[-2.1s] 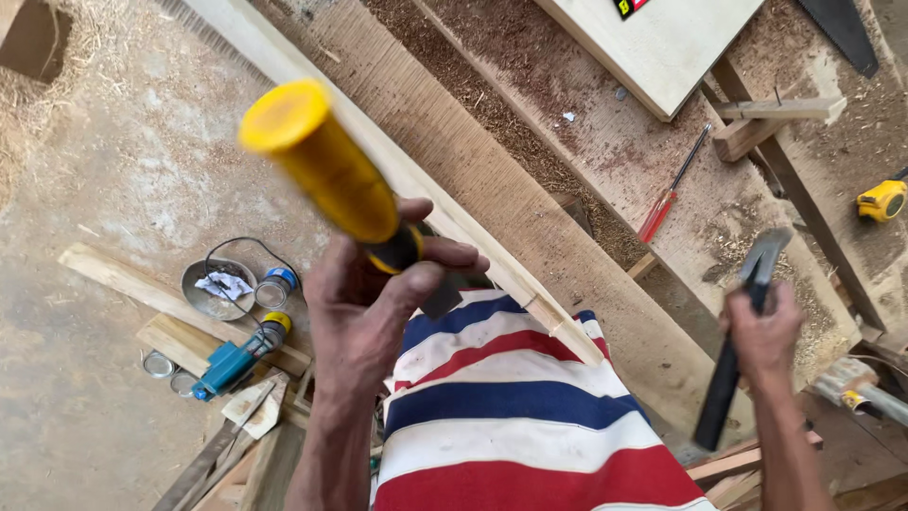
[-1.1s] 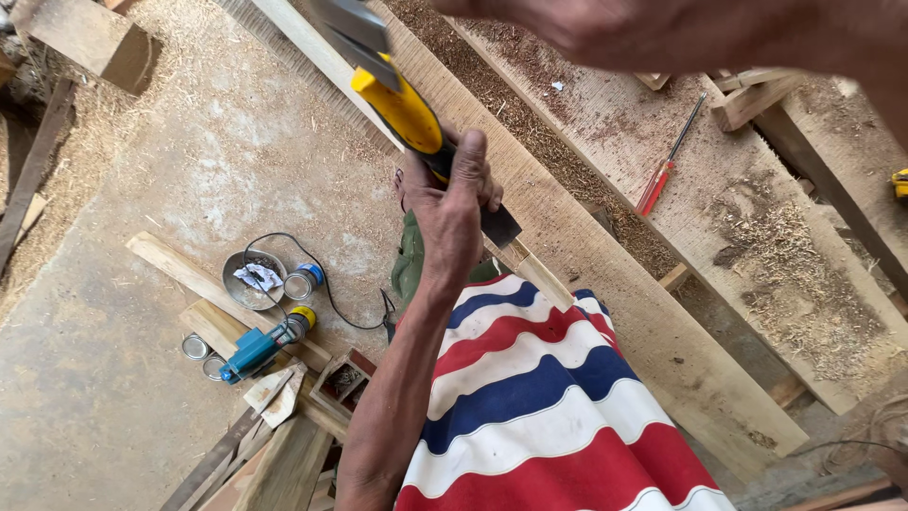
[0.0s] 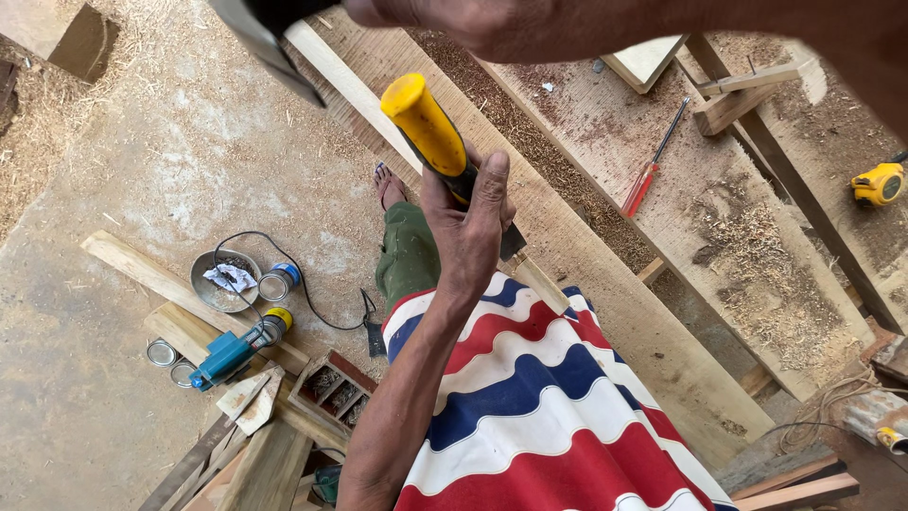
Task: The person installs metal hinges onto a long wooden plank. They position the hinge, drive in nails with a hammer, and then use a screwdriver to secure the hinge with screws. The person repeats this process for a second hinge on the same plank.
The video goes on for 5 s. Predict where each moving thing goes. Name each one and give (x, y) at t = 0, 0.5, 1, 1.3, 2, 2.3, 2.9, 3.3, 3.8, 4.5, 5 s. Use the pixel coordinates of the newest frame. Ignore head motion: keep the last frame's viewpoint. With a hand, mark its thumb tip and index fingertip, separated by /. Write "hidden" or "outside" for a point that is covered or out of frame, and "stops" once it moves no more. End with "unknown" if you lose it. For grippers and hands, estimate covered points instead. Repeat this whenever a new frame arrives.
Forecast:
yellow-handled chisel: (451, 163) (459, 167) (405, 240) (482, 354) (538, 326) (532, 79) (495, 11) stops
black-handled claw hammer: (277, 28) (402, 90) (487, 8) (719, 233) (660, 311) (648, 295) (638, 309) stops
brass hinge: hidden hidden hidden hidden hidden outside outside outside (515, 263) (462, 351) (460, 322)
left hand: (499, 161)/(485, 163) (502, 166)/(488, 169) (479, 237)/(476, 208) (478, 341)/(501, 309) (540, 317)/(541, 306) (530, 100)/(547, 86) (487, 18)/(504, 4) outside (472, 239)/(469, 246) (462, 201)/(480, 183) (476, 242)/(499, 235)
right hand: (422, 83)/(421, 66) (397, 109)/(366, 102) (542, 85)/(560, 26) (670, 206)/(692, 192) (659, 280)/(676, 291) (658, 280)/(677, 285) unknown

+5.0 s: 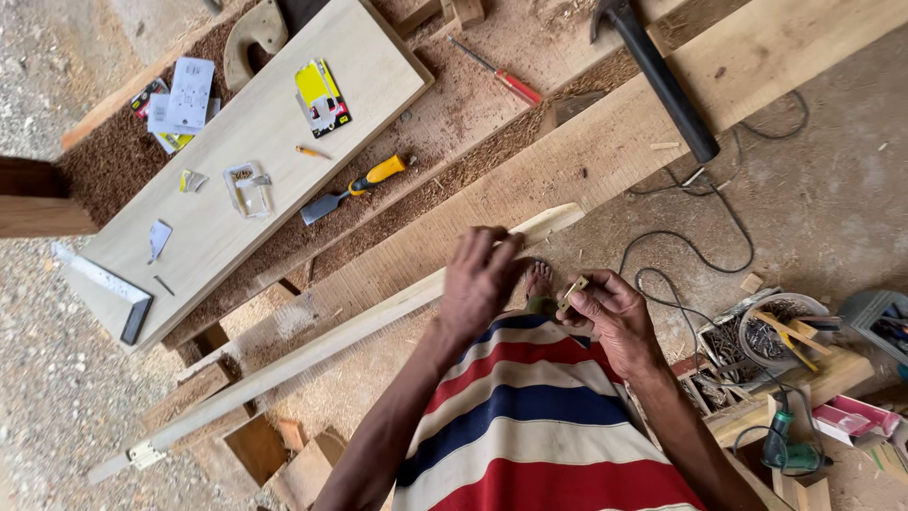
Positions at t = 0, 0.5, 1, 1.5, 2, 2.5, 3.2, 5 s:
brass hinge: (573, 294) (549, 302) (517, 284) (512, 269) (512, 251) (510, 253) (510, 253) (526, 220)
left hand: (514, 255)/(513, 235) (535, 327)/(535, 310) (505, 303)/(506, 295) (496, 272)/(492, 271) (496, 272)/(497, 255) (497, 283)/(497, 257) (497, 274)/(495, 265) outside/(83, 496)
right hand: (577, 297)/(573, 282) (553, 309)/(551, 295) (521, 296)/(515, 283) (522, 277)/(513, 277) (516, 262)/(509, 263) (522, 263)/(517, 271) (527, 256)/(527, 247) (538, 217)/(544, 212)

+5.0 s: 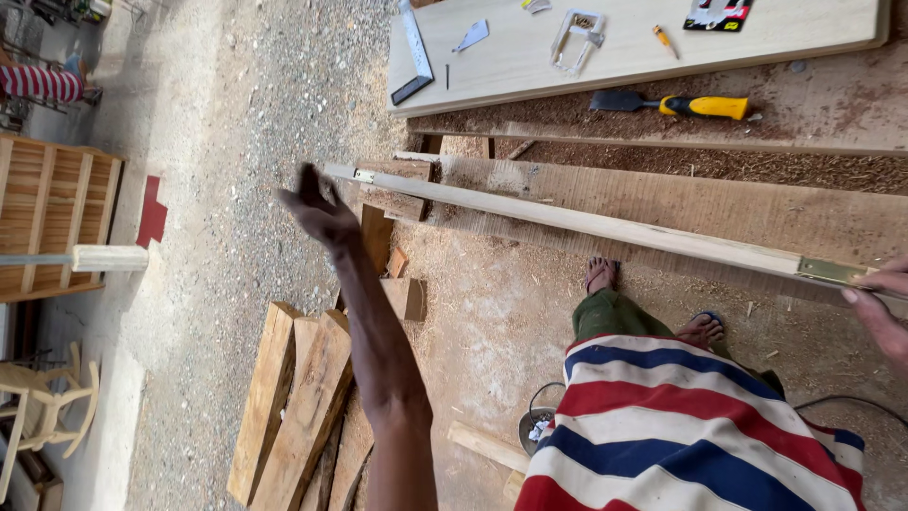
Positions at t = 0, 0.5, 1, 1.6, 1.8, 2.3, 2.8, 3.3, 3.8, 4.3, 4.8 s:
brass hinge: (829, 273) (843, 276) (856, 264) (822, 265) (821, 266) (826, 267) (824, 269) (824, 272) (830, 278) (823, 296) (831, 307)
left hand: (280, 198)/(316, 176) (354, 196)/(347, 171) (413, 205)/(391, 180) (796, 273)/(801, 265) (787, 276)/(796, 267) (794, 278)/(794, 271) (794, 281)/(803, 274) (806, 292)/(823, 266) (807, 297)/(821, 280) (801, 306)/(824, 287) (795, 318)/(825, 296)
right hand: (838, 283)/(851, 284) (846, 273)/(856, 279) (858, 301)/(873, 293) (829, 292)/(848, 281) (827, 289)/(844, 284) (837, 295)/(854, 285) (835, 300)/(849, 287) (830, 302)/(842, 286) (835, 314)/(847, 295) (828, 336)/(843, 312) (848, 344)/(859, 316)

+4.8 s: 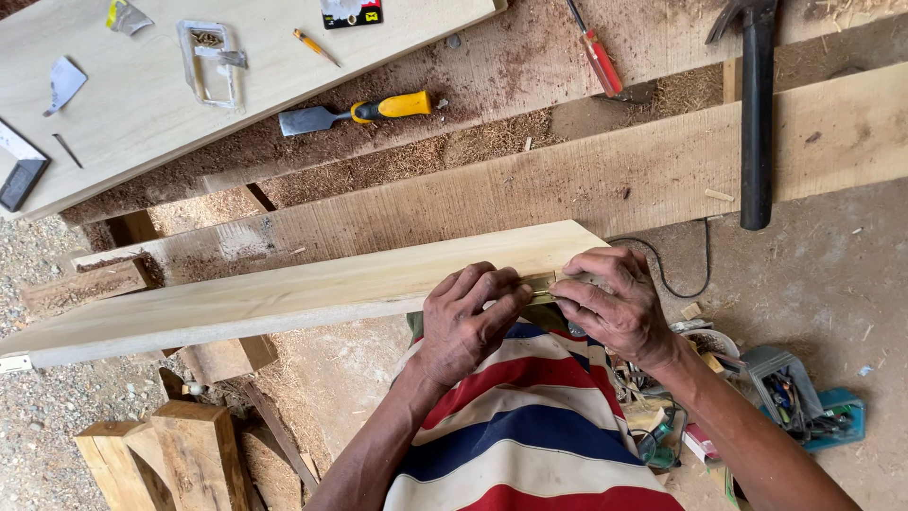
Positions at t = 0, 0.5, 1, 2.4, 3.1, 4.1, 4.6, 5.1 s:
brass hinge: (539, 287) (546, 273) (556, 282) (546, 282) (277, 178) (155, 97) stops
short orange pencil: (316, 47) (316, 47) (337, 86) (577, 290) (595, 123) outside (314, 38) (316, 49)
steel nail: (68, 150) (68, 150) (68, 150) (68, 150) (68, 150) (84, 139) (288, 158) (472, 261)
left hand: (519, 312)/(529, 289) (523, 302)/(530, 287) (537, 324)/(538, 301) (520, 308)/(534, 286) (282, 172)/(288, 165) (98, 145)/(92, 150) (295, 172)/(297, 162) (474, 262)/(477, 254)
right hand: (562, 303)/(557, 288) (490, 120)/(483, 105) (354, 92)/(364, 91) (572, 294)/(566, 278) (595, 145)/(591, 124) (449, 3)/(461, 16) (360, 63)/(375, 46) (726, 130)/(778, 94)

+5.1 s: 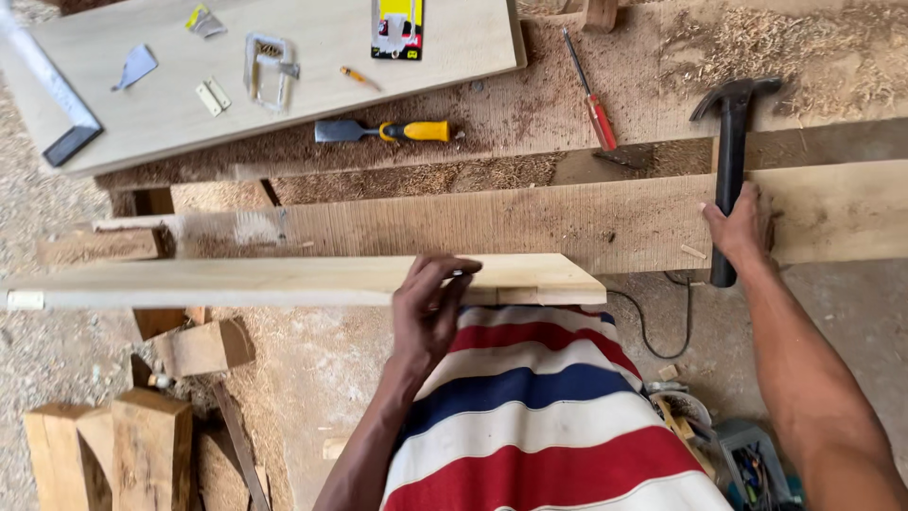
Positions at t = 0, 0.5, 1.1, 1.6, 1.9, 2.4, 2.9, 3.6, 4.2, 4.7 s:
black-handled claw hammer: (731, 173) (813, 278) (704, 451) (674, 429) (664, 438) (635, 407) (606, 379) (631, 395) (623, 389) (604, 370)
steel nail: (465, 271) (517, 280) (523, 284) (526, 284) (525, 283) hidden hidden (520, 276) hidden hidden
left hand: (467, 274)/(471, 267) (515, 287)/(523, 277) (520, 290)/(530, 281) stops
right hand: (703, 203)/(749, 178) (741, 286)/(739, 299) (667, 446)/(667, 435) (645, 418)/(653, 361) (632, 415)/(639, 355) (604, 405)/(603, 361) (592, 389)/(587, 359) (611, 394)/(607, 351) (601, 399)/(601, 366) (595, 387)/(583, 347)

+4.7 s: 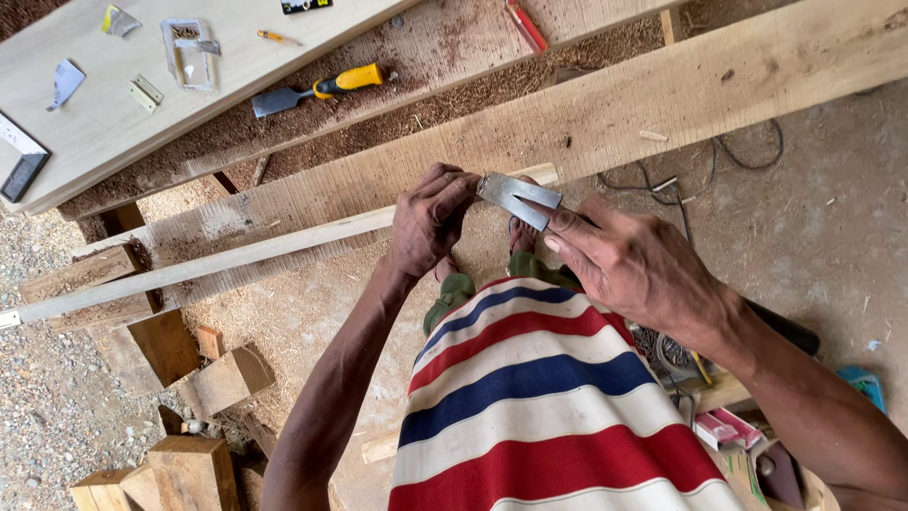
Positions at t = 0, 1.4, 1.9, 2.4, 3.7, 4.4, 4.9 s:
black-handled claw hammer: (556, 224) (695, 152) (655, 129) (668, 140) stops
brass hinge: (145, 94) (145, 94) (145, 94) (145, 94) (166, 112) (462, 236) (476, 203)
left hand: (474, 199)/(481, 180) (485, 187)/(483, 179) (477, 183)/(478, 177) (484, 221)/(498, 182) (187, 119)/(162, 107) (446, 234)/(447, 233) (459, 226)/(462, 198)
right hand: (559, 255)/(537, 218) (652, 143)/(660, 108) (615, 131)/(626, 93) (534, 206)/(526, 175) (570, 231)/(564, 192) (466, 281)/(465, 264) (485, 237)/(474, 235)

